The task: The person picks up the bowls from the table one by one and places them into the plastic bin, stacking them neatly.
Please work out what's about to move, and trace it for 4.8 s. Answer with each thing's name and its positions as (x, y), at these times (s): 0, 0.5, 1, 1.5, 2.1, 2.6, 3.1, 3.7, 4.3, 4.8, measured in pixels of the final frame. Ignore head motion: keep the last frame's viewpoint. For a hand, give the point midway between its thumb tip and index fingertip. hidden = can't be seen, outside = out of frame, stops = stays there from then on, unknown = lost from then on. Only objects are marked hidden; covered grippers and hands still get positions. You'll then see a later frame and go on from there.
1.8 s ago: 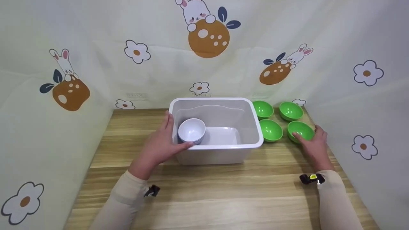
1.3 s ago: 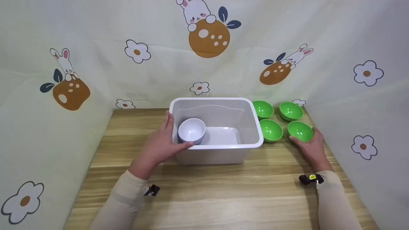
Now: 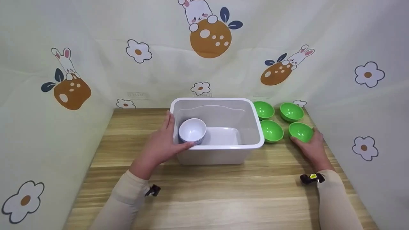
green plastic bowl: (301, 132) (301, 130) (300, 127) (299, 124) (294, 119) (290, 115) (287, 112) (283, 108) (275, 105) (268, 104)
right hand: (301, 134) (301, 132) (300, 128) (299, 126) (294, 120) (291, 117) (287, 114) (283, 109) (276, 107) (267, 106)

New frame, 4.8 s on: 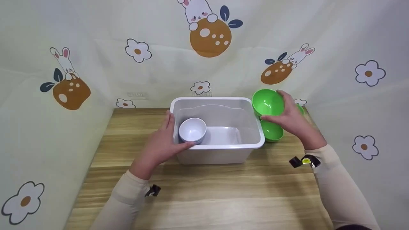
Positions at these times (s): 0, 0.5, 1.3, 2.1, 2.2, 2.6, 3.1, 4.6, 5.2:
green plastic bowl: (268, 103) (258, 102) (243, 103) (224, 104) (222, 104) (214, 103) (202, 107) (192, 123) (190, 125)
right hand: (268, 105) (257, 104) (242, 105) (224, 106) (222, 106) (214, 106) (201, 110) (191, 125) (189, 127)

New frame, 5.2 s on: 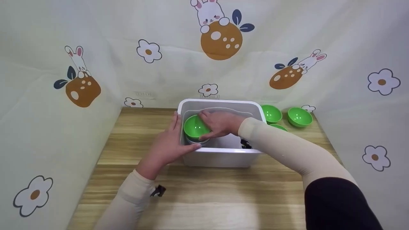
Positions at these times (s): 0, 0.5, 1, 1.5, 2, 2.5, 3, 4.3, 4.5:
green plastic bowl: (279, 127) (279, 127) (279, 127) (279, 127) (279, 127) (279, 127) (279, 127) (279, 127) (285, 137)
right hand: (195, 128) (196, 131) (197, 133) (198, 130) (208, 121) (237, 116) (267, 122) (280, 132) (279, 134)

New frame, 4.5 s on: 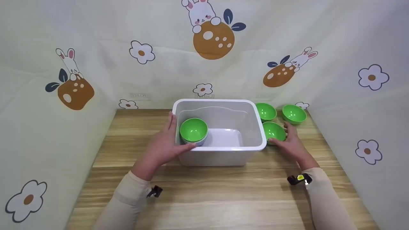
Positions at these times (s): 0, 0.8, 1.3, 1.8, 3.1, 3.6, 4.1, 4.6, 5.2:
green plastic bowl: (273, 132) (273, 132) (272, 132) (273, 131) (279, 119) (277, 114) (273, 111) (268, 107) (255, 105)
right hand: (274, 131) (272, 134) (272, 134) (273, 133) (280, 121) (278, 117) (273, 114) (268, 110) (257, 109)

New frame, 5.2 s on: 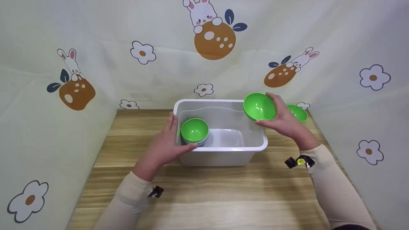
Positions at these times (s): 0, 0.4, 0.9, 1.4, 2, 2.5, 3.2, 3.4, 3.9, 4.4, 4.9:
green plastic bowl: (259, 107) (251, 106) (241, 107) (230, 107) (218, 109) (208, 110) (199, 114) (197, 116) (195, 122) (194, 125) (193, 127)
right hand: (258, 110) (250, 109) (240, 110) (229, 110) (217, 112) (207, 113) (198, 116) (196, 118) (194, 123) (193, 125) (193, 127)

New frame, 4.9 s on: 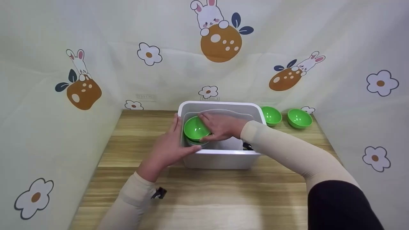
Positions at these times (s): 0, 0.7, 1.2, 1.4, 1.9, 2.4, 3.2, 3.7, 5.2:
right hand: (197, 129) (196, 132) (197, 133) (197, 131) (208, 123) (239, 121) (277, 131) (279, 130) (300, 119)

